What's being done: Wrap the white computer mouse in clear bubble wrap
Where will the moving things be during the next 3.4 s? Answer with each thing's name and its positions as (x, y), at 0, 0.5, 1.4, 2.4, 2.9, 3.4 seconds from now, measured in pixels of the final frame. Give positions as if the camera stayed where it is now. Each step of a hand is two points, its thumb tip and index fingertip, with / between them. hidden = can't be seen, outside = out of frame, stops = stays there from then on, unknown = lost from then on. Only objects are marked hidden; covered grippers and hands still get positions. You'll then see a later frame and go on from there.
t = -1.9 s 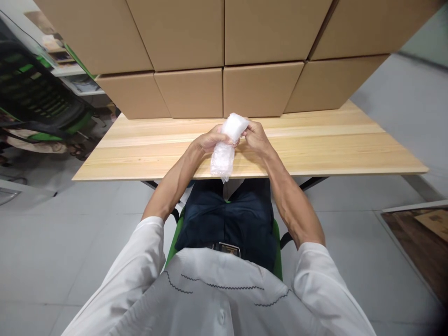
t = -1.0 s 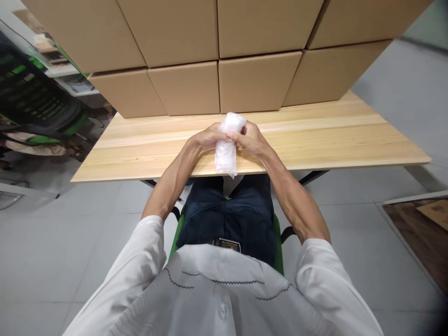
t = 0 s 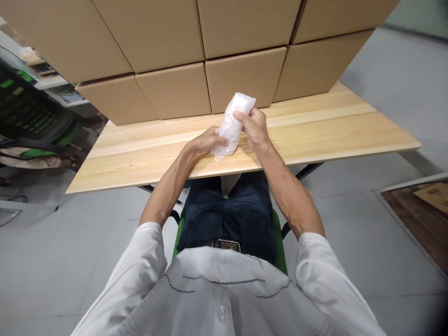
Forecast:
clear bubble wrap sheet: (232, 126) (238, 115) (243, 106) (224, 118) (217, 122) (219, 126)
white computer mouse: (242, 106) (252, 98) (261, 101) (232, 115) (225, 123) (220, 122)
left hand: (227, 145)/(224, 142) (228, 133)/(226, 126) (224, 120)/(215, 101) (222, 115)/(219, 114) (217, 117)/(217, 114) (217, 121)/(214, 113)
right hand: (233, 109)/(235, 112) (241, 100)/(237, 100) (257, 95)/(252, 95) (227, 111)/(224, 113) (225, 124)/(231, 120) (212, 128)/(219, 116)

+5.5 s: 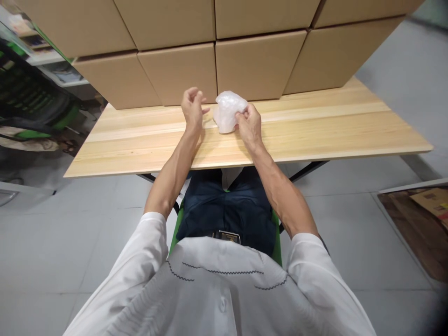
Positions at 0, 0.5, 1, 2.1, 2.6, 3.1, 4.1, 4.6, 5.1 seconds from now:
white computer mouse: (232, 105) (232, 107) (228, 114) (223, 111) (223, 113) (223, 115) (225, 114) stops
left hand: (208, 79)/(204, 89) (233, 113)/(230, 99) (234, 125)/(228, 110) (228, 120)/(219, 109) (228, 120)/(217, 111) (229, 124)/(221, 110) (222, 127)/(223, 112) (225, 126)/(224, 112) (227, 125)/(226, 97)

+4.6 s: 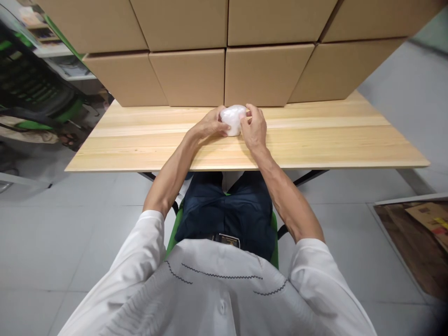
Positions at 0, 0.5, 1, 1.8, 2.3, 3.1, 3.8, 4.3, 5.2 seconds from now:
clear bubble wrap sheet: (233, 119) (231, 117) (228, 111) (224, 132) (224, 133) (225, 142) (231, 144) (234, 148) (232, 147)
white computer mouse: (234, 117) (231, 115) (226, 119) (226, 135) (225, 133) (235, 134) stops
left hand: (229, 130)/(229, 116) (232, 129)/(232, 102) (231, 113)/(227, 97) (208, 142)/(205, 135) (205, 137)/(198, 138) (194, 156)/(204, 148) (221, 142)/(232, 134) (218, 140)/(228, 136) (210, 141)/(220, 133)

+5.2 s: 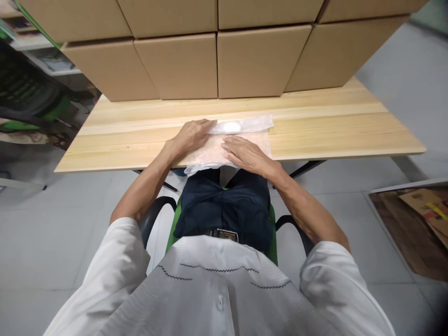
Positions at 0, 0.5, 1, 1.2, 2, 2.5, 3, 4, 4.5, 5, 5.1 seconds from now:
left hand: (205, 135)/(215, 126) (220, 132)/(220, 127) (211, 129)/(216, 129) (212, 129)/(216, 130) (204, 131)/(208, 129) (195, 129)/(198, 128) (192, 130)/(193, 128) (187, 132)/(188, 131) (186, 129)/(187, 130) (186, 129)/(186, 127) (186, 127)/(186, 126)
right hand: (226, 153)/(218, 146) (233, 132)/(226, 125) (231, 128)/(228, 126) (234, 127)/(229, 125) (251, 127)/(250, 123) (255, 125)/(252, 124) (258, 125)/(255, 123) unknown

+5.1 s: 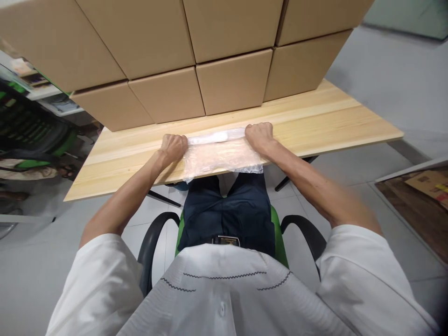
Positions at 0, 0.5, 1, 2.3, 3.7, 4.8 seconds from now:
clear bubble wrap sheet: (221, 152) (216, 152) (222, 149) (221, 148) (223, 148) (226, 140)
left hand: (181, 145)/(181, 144) (194, 142)/(196, 131) (208, 161)/(211, 150) (195, 154)/(184, 165) (217, 163)/(219, 147) (211, 131)/(209, 133)
right hand: (244, 137)/(248, 132) (226, 145)/(221, 142) (239, 158)/(235, 149) (249, 148)/(260, 155) (249, 151)/(244, 153) (207, 125)/(225, 137)

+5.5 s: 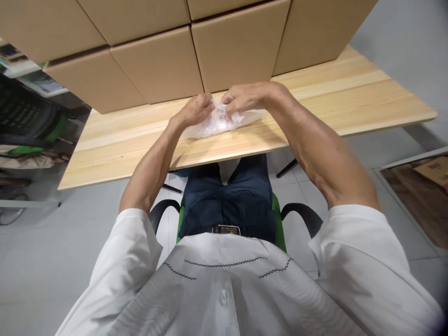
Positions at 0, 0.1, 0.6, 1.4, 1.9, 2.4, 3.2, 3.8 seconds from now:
clear bubble wrap sheet: (223, 121) (222, 121) (224, 123) (226, 127) (229, 127) (232, 127) stops
white computer mouse: (224, 123) (224, 123) (224, 123) (224, 123) (224, 123) (237, 130) stops
left hand: (210, 109)/(208, 109) (211, 110)/(209, 109) (218, 113)/(210, 111) (219, 122)/(216, 120) (211, 121)/(213, 121) (230, 129)/(233, 128) (222, 138)/(223, 127) (218, 138)/(217, 130)
right hand: (214, 119)/(225, 115) (216, 116)/(226, 113) (224, 111)/(233, 114) (236, 96)/(228, 94) (226, 128)/(227, 122) (225, 134)/(227, 119) (245, 130)/(242, 122) (249, 135)/(244, 130)

